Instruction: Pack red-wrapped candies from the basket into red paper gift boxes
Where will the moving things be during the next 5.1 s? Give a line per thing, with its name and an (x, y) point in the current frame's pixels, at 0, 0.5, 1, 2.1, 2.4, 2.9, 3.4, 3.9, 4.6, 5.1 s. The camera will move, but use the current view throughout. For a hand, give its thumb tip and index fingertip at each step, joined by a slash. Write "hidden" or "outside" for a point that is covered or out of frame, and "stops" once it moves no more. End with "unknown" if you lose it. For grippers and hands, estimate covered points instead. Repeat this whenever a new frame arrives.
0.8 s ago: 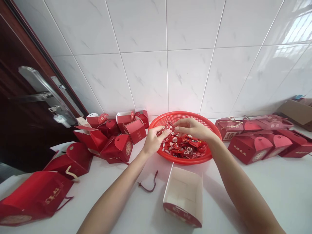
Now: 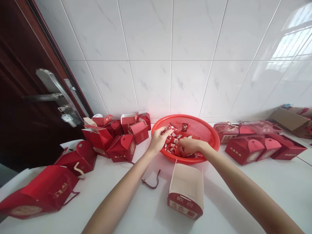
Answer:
left hand: (174, 129)/(172, 135) (173, 130)/(171, 125) (175, 127)/(175, 130) (171, 134)/(174, 129) (170, 134)/(173, 127) (179, 136)/(178, 131) (176, 133)/(175, 132) (173, 130)/(171, 128) (173, 131)/(170, 125) (173, 132)/(170, 123)
right hand: (185, 154)/(184, 154) (182, 132)/(183, 129) (177, 136)/(175, 136) (184, 156)/(175, 156) (176, 146)/(175, 144) (176, 137)/(175, 132) (198, 157)/(185, 148) (194, 154)/(195, 152) (184, 131)/(190, 135) (184, 132)/(186, 134)

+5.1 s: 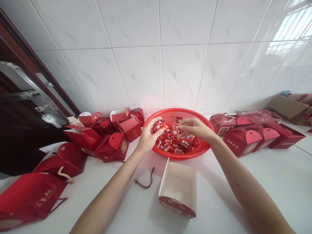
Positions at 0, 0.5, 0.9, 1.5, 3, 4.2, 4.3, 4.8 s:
left hand: (164, 128)/(162, 119) (165, 129)/(164, 119) (166, 130)/(168, 130) (169, 133)/(170, 128) (166, 130)/(166, 125) stops
right hand: (176, 128)/(179, 129) (190, 152)/(181, 149) (182, 138)/(179, 142) (172, 131)/(169, 128) (191, 151)/(193, 150) (179, 153)/(167, 148) (180, 151)/(170, 149) (174, 134)/(172, 131)

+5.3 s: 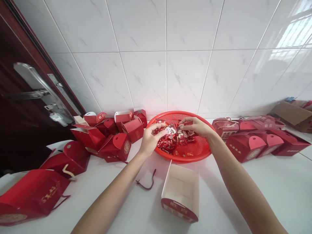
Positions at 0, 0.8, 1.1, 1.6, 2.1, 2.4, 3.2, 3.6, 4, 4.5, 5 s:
handful of red-wrapped candies: (164, 129) (162, 129) (163, 131) (165, 134) (164, 134) (163, 133) (160, 126) (160, 127) (162, 129) (166, 141) (172, 153)
dark red and gold candy packets: hidden (186, 124) (184, 123) (183, 123) (184, 123) (187, 123) (185, 123) (188, 179) (184, 177) (171, 201) (171, 201)
left hand: (167, 130)/(166, 125) (167, 130)/(165, 124) (170, 134)/(167, 124) (174, 136)/(173, 130) (172, 136)/(171, 131) (169, 132)/(168, 128) (169, 130)/(170, 123) (161, 130)/(163, 124) (164, 134)/(167, 129) (170, 145)/(175, 135) (179, 168)/(186, 144)
right hand: (178, 129)/(180, 126) (182, 122)/(186, 119) (183, 119)/(188, 117) (180, 119)/(185, 119) (181, 119)/(186, 118) (185, 118)/(191, 117) (180, 129)/(179, 127) (187, 180)/(183, 180) (189, 182)/(183, 178) (183, 158)/(190, 158) (186, 159)/(194, 167)

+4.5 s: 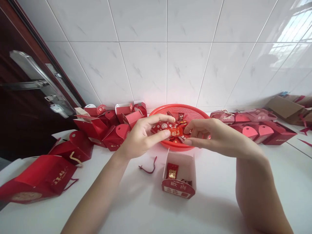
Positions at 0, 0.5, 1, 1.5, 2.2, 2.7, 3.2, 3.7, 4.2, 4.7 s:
handful of red-wrapped candies: (167, 129) (172, 139) (180, 153) (185, 161) (179, 173) (179, 173) (179, 173) (179, 173) (179, 173) hidden
left hand: (172, 130)/(176, 121) (179, 149)/(185, 130) (183, 158)/(192, 150) (173, 152)/(175, 154) (166, 146)/(166, 151) (175, 159)/(179, 155) (177, 175)/(177, 162) (179, 170)/(175, 163) (185, 187)/(183, 153) (191, 169)/(179, 155)
right hand: (183, 141)/(189, 142) (185, 141)/(192, 148) (186, 146)/(190, 147) (191, 155)/(187, 163) (185, 149)/(196, 155) (192, 164)/(192, 166) (198, 171)/(195, 167) (205, 166)/(197, 159) (196, 168)/(191, 157) (189, 187)/(184, 179)

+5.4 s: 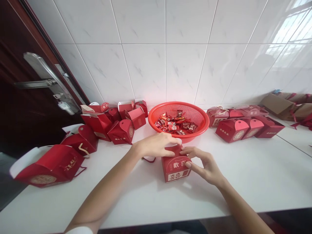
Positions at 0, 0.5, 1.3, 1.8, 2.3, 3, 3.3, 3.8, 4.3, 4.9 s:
dark red handle strap: (151, 161) (153, 158) (156, 154) (156, 151) (172, 185) (178, 171) (181, 166) (181, 162) (189, 160) (184, 160)
left hand: (175, 154)/(181, 152) (174, 155)/(173, 152) (155, 160)/(149, 166) (159, 147)/(152, 156) (179, 182)/(171, 189) (178, 179)/(181, 170) (170, 162)/(172, 158) (166, 154)/(168, 154) stops
right hand: (185, 163)/(186, 163) (183, 161)/(183, 160) (184, 158)/(182, 155) (186, 158)/(185, 152) (185, 175)/(178, 169) (186, 168)/(185, 171) (184, 169)/(183, 171) (181, 163)/(182, 165) (188, 160)/(190, 163) (182, 161)/(186, 165)

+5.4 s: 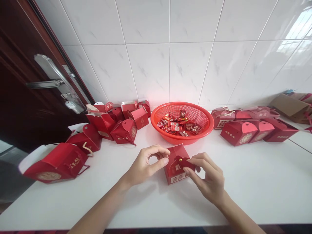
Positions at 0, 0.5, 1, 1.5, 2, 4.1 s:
red paper gift box with white interior: (177, 163) (179, 163) (182, 161) (183, 160) (190, 160) hidden
dark red handle strap: (189, 164) (200, 152) (193, 134) (191, 142) (217, 159) hidden
left hand: (168, 159)/(169, 157) (174, 172)/(177, 167) (170, 162)/(175, 160) (176, 162)/(176, 151) (185, 169)/(181, 156) (183, 174)/(181, 163)
right hand: (187, 165)/(187, 164) (210, 149)/(207, 150) (193, 141)/(193, 138) (194, 147)/(192, 144) (220, 150)/(209, 144) unknown

